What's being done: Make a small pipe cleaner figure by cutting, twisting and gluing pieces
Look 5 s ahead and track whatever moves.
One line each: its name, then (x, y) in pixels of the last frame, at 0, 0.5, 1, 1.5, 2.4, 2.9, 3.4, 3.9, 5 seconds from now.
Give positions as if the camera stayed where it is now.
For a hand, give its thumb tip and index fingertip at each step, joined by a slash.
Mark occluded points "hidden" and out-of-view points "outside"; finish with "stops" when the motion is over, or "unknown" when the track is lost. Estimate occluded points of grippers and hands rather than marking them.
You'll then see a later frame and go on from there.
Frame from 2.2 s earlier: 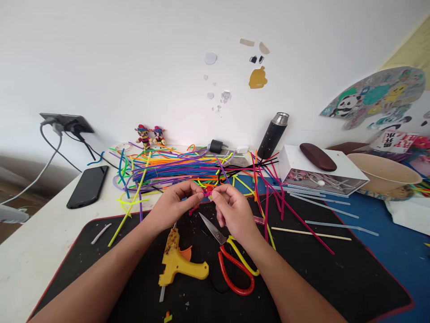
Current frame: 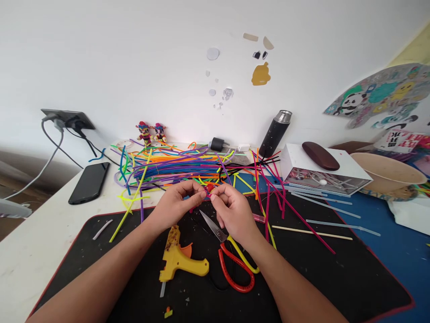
left hand: (207, 192)/(203, 198) (207, 193)/(202, 198) (207, 189)/(201, 197) (208, 191)/(202, 196) (208, 194)/(203, 199) (207, 193)/(206, 193) (206, 196)/(206, 196) (205, 201)/(203, 203) (204, 195)/(203, 199)

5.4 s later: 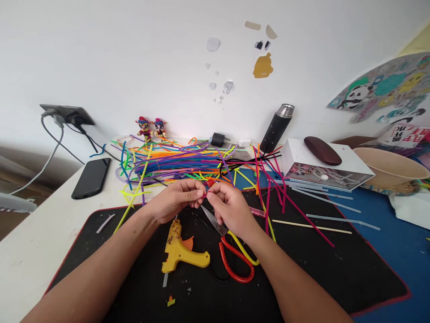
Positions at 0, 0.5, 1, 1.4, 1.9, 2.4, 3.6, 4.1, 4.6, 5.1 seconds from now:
short magenta pipe cleaner piece: (205, 195) (204, 196) (203, 193) (206, 191) (208, 191) (207, 188) (232, 176) (227, 175) (216, 184) (209, 189)
left hand: (206, 192)/(204, 196) (204, 195)/(202, 199) (204, 192)/(201, 197) (200, 182)/(203, 191) (210, 190)/(205, 198) (207, 189)/(203, 192) (203, 186)/(197, 191) (204, 188)/(200, 193) (207, 186)/(203, 191) (210, 191)/(204, 194)
right hand: (206, 195)/(209, 199) (204, 196)/(207, 201) (204, 193)/(208, 198) (208, 189)/(211, 196) (206, 191)/(210, 197) (208, 189)/(211, 196) (233, 171)/(235, 178) (228, 173)/(231, 179) (216, 184)/(220, 189) (209, 190)/(214, 194)

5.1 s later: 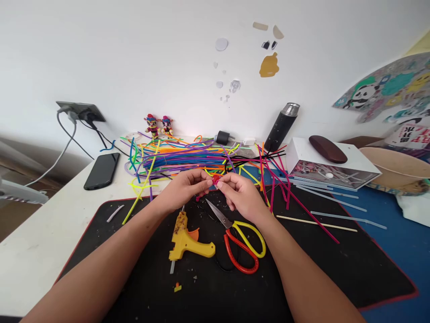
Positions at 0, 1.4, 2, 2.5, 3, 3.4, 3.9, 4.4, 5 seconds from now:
short magenta pipe cleaner piece: (215, 182) (216, 181) (217, 183) (215, 187) (211, 193) (211, 196) stops
short magenta pipe cleaner piece: (198, 198) (198, 198) (198, 198) (198, 198) (200, 198) (201, 198) (202, 198) (209, 187) (213, 187)
left hand: (217, 183)/(211, 187) (217, 179)/(209, 190) (218, 183)/(212, 188) (219, 186)/(212, 191) (201, 193)/(199, 195) (200, 199)/(197, 198) (198, 197)/(198, 200) (209, 186)/(204, 190) (216, 185)/(210, 193)
right hand: (216, 182)/(220, 187) (218, 180)/(221, 185) (217, 181)/(219, 186) (218, 187)/(218, 190) (218, 193)/(216, 197) (219, 196)/(216, 199) (220, 194)/(219, 195) (216, 186)/(213, 187) (214, 184)/(215, 188)

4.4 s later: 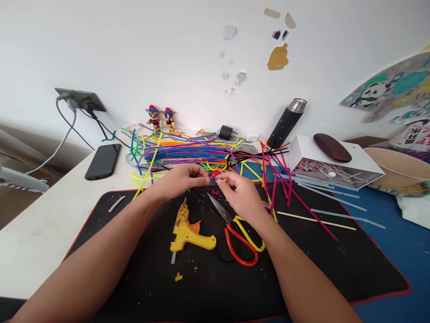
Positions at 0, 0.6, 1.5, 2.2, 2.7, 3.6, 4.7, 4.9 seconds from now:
left hand: (212, 180)/(206, 184) (219, 180)/(212, 187) (219, 178)/(210, 182) (218, 178)/(213, 182) (219, 185)/(216, 180) (218, 191)/(214, 189) stops
right hand: (219, 181)/(215, 182) (217, 178)/(218, 182) (222, 172)/(222, 179) (221, 172)/(224, 179) (221, 174)/(222, 179) (217, 178)/(219, 184) stops

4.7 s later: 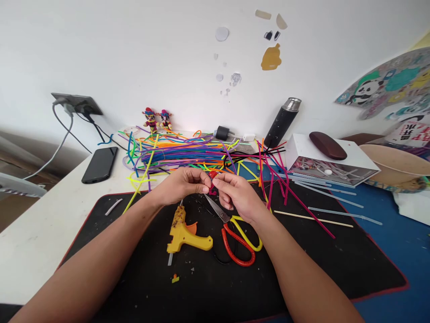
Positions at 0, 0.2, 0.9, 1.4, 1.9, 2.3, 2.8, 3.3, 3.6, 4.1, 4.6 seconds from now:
short magenta pipe cleaner piece: (212, 186) (212, 186) (211, 186) (213, 178) (213, 177) (212, 176) (204, 170) (213, 177) (211, 179) (205, 172) (206, 173)
left hand: (213, 191)/(208, 190) (214, 191)/(209, 190) (213, 191)/(208, 190) (213, 183)/(209, 184) (215, 179)/(209, 184) (215, 179)/(208, 184) (209, 166)/(202, 178) (216, 178)/(210, 185) (214, 177)/(207, 184) (209, 173)/(206, 176) (210, 174)/(207, 177)
right hand: (212, 180)/(215, 185) (211, 179)/(215, 185) (211, 180)/(215, 185) (217, 172)/(220, 179) (216, 174)/(218, 180) (215, 174)/(216, 180) (219, 170)/(222, 176) (215, 174)/(217, 180) (214, 178)/(212, 182) (220, 187)/(217, 191) (220, 188)/(216, 193)

